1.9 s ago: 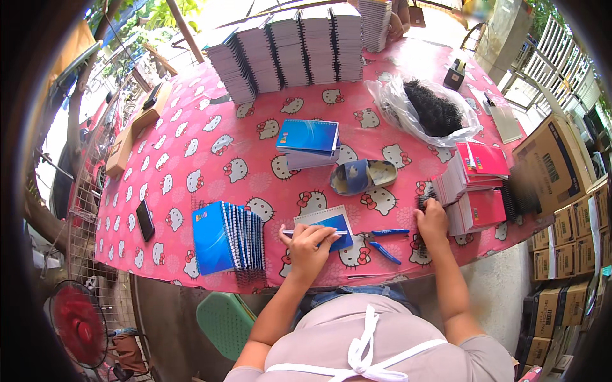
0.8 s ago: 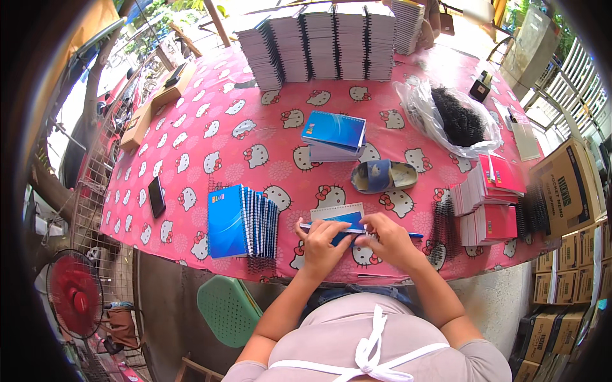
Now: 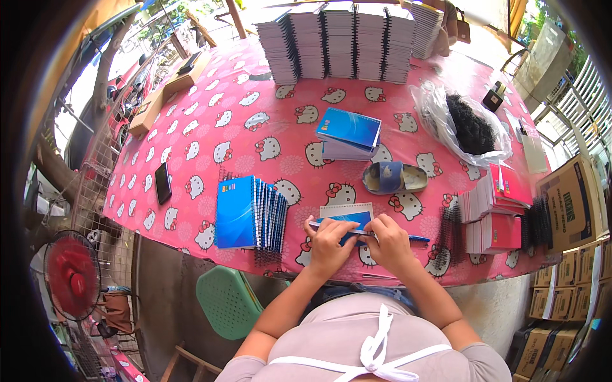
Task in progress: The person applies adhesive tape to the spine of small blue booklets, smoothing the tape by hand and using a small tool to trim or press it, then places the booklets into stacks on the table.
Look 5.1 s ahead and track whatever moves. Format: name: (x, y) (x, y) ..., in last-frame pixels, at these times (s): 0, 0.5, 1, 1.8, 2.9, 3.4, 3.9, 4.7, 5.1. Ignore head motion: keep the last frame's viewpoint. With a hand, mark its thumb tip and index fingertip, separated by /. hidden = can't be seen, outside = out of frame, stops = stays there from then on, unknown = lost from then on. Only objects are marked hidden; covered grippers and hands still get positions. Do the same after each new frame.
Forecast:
blue slide sandal: (394, 178) (393, 177) (415, 219) (399, 198) (393, 178) stops
blue-handled pliers: (417, 239) (417, 239) (417, 239) (417, 239) (399, 237) (357, 254) (396, 252) stops
small blue notebook: (344, 229) (350, 228) (352, 228) (354, 228) (341, 208) (338, 220) (234, 212) stops
small blue notebook: (348, 214) (348, 214) (348, 214) (348, 214) (348, 214) (348, 214) (348, 214) (348, 214) (344, 231)
left hand: (356, 235)/(355, 227) (361, 237)/(359, 228) (361, 237)/(356, 229) (344, 229)/(338, 213) (339, 223)/(332, 218) (336, 235)/(333, 231) (212, 232)/(209, 238) (188, 269)/(181, 251) (325, 226)/(304, 200)
right hand: (362, 235)/(370, 231) (403, 187)/(410, 172) (399, 225)/(397, 209) (382, 214)/(378, 195) (395, 251)/(399, 231) (364, 253)/(357, 247) (379, 241)/(380, 224) (328, 219)/(325, 185) (358, 239)/(356, 208)

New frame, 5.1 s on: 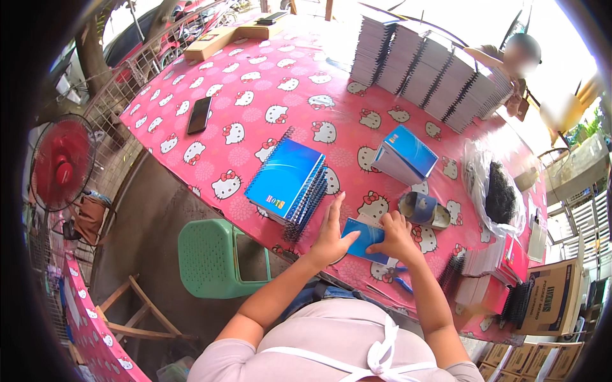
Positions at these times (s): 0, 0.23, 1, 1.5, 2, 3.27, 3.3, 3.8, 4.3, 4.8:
blue slide sandal: (424, 210) (424, 210) (424, 210) (424, 210) (424, 210) (424, 210) (424, 210) (424, 208) (413, 240) (418, 231)
small blue notebook: (366, 240) (376, 237) (368, 236) (379, 238) (381, 240) (376, 242) (376, 242) (379, 244) (377, 245) (371, 243)
left hand: (355, 228)/(349, 196) (352, 239)/(365, 214) (362, 239)/(365, 219) (379, 250)/(379, 246) (378, 252)/(381, 246) (374, 252)/(378, 244) (373, 252)/(377, 244) (378, 256)/(379, 243) (379, 253)/(382, 235) (366, 235)/(368, 220)
right hand: (371, 252)/(381, 223) (381, 253)/(390, 231) (366, 247)/(372, 239) (449, 266)/(456, 265) (394, 261)/(397, 248) (384, 252)/(392, 249) (383, 252)/(391, 249) (425, 227)/(436, 213) (407, 256)/(410, 243) (400, 242)/(401, 226)

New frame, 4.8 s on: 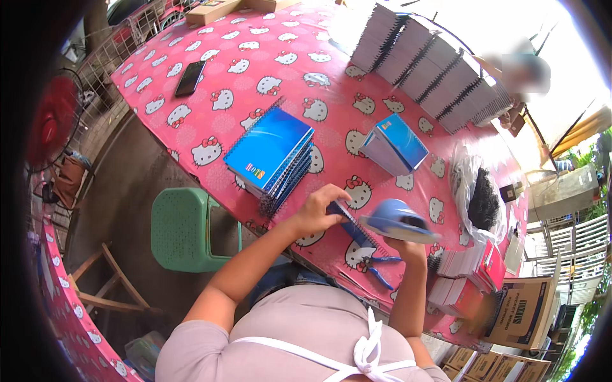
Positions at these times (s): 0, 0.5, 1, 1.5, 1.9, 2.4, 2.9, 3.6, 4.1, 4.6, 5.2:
blue slide sandal: (400, 222) (374, 202) (419, 194) (419, 201) stops
blue-handled pliers: (379, 267) (379, 267) (379, 267) (379, 267) (377, 263) (360, 239) (396, 261) (396, 261) (396, 261) hidden hidden
small blue notebook: (351, 226) (350, 225) (362, 222) (359, 224) (347, 193) (348, 202) (358, 218) (269, 148) (260, 150) (265, 157) (294, 141)
stack of spiral-bound blue notebooks: (276, 162) (276, 162) (276, 162) (276, 162) (276, 162) (276, 162) (276, 162) (276, 162) (271, 164) (267, 168) (287, 155)
left hand: (345, 219)/(349, 203) (337, 207)/(345, 196) (340, 209)/(348, 198) (346, 214)/(350, 204) (356, 216)/(353, 209) (341, 221)/(345, 215) (355, 234)/(356, 224) (221, 149)/(235, 143) (225, 113)/(264, 130) (220, 119)/(254, 122) (248, 152)/(262, 143)
right hand: (379, 230)/(382, 213) (376, 221)/(379, 206) (407, 217)/(423, 203) (367, 227)/(380, 208) (369, 271)/(380, 253) (352, 243)/(355, 240) (361, 250)/(372, 226) (297, 128)/(305, 116) (313, 166)/(293, 162) (314, 152)/(304, 141) (331, 115)/(305, 112)

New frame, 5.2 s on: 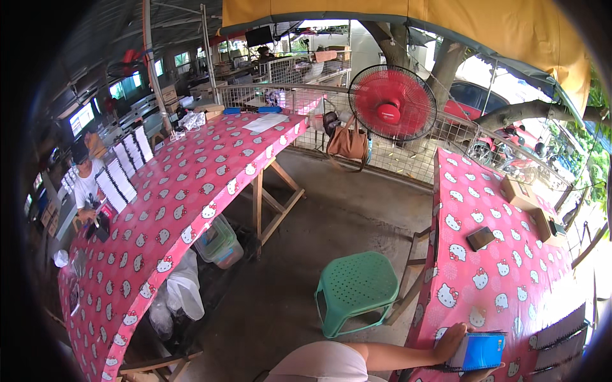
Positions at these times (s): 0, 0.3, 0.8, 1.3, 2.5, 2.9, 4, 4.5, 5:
small blue notebook: (481, 350) (483, 350) (482, 350) (484, 350) (477, 339) (486, 315) (499, 314) stops
stack of spiral-bound blue notebooks: (469, 351) (471, 351) (469, 351) (472, 352) (461, 344) (471, 323) (479, 322) stops
left hand: (462, 326)/(469, 329) (465, 325)/(470, 330) (461, 329)/(466, 328) (470, 347)/(480, 319) (438, 326)/(444, 334) (447, 304)/(453, 312) outside outside outside
right hand: (502, 357)/(496, 340) (504, 363)/(499, 342) (506, 368)/(500, 348) (509, 369)/(502, 349) (473, 368)/(454, 354) (474, 347)/(459, 338) outside outside outside

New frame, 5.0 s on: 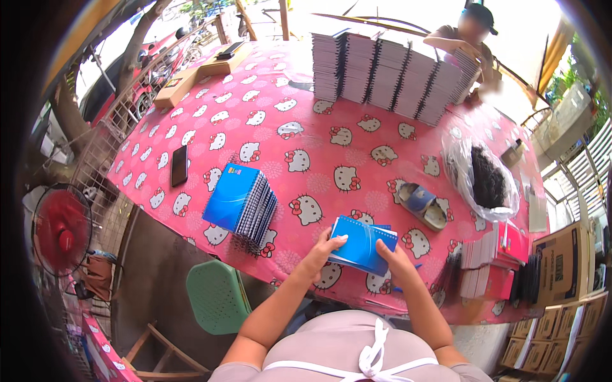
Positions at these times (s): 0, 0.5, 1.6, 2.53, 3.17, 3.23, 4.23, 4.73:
small blue notebook: (362, 242) (375, 236) (366, 234) (368, 236) (371, 230) (369, 235) (369, 235) (374, 238)
black spiral binding coil: hidden hidden (447, 259) hidden (405, 242) (406, 247) (408, 244) (409, 242)
left hand: (343, 236)/(333, 227) (330, 235)/(311, 211) (374, 240)/(377, 230) (382, 244)/(378, 234) (380, 246)/(379, 236) (377, 243)/(379, 233) (376, 244)/(379, 232) (379, 239)/(377, 225)
right hand: (378, 237)/(374, 234) (393, 241)/(401, 236) (440, 266)/(449, 263) (428, 261)/(432, 248) (399, 253)/(403, 239) (399, 250)/(406, 235) (389, 242)/(397, 243) (424, 215)/(434, 206)

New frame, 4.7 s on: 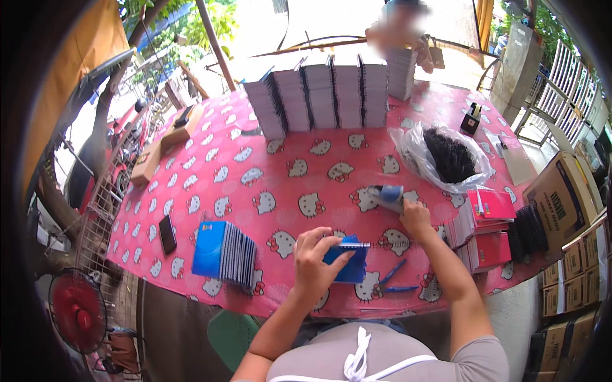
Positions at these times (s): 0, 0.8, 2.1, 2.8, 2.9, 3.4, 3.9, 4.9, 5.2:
blue slide sandal: (390, 199) (376, 210) (372, 226) stops
blue-handled pliers: (393, 281) (393, 281) (389, 286) (359, 293) (355, 296) (392, 280) (407, 277) stops
small blue notebook: (344, 251) (330, 262) (326, 258) (331, 259) (330, 259) (203, 248) stops
black spiral binding coil: (375, 245) (357, 245) (346, 257) (342, 263) (341, 263) hidden hidden hidden hidden
left hand: (345, 251)/(337, 239) (324, 250)/(314, 235) (335, 288)/(338, 282) (340, 283)/(332, 281) (338, 284)/(333, 280) (178, 257)/(179, 270) (184, 265)/(179, 263) (342, 262)/(339, 254) (350, 258)/(349, 250)
right hand: (397, 213)/(403, 201) (371, 232)/(360, 213) (387, 297)/(391, 277) (361, 308)/(368, 285) (360, 305)/(361, 299) (398, 283)/(404, 271) (354, 257)/(363, 248) (393, 253)/(406, 240) (438, 246)/(443, 243)

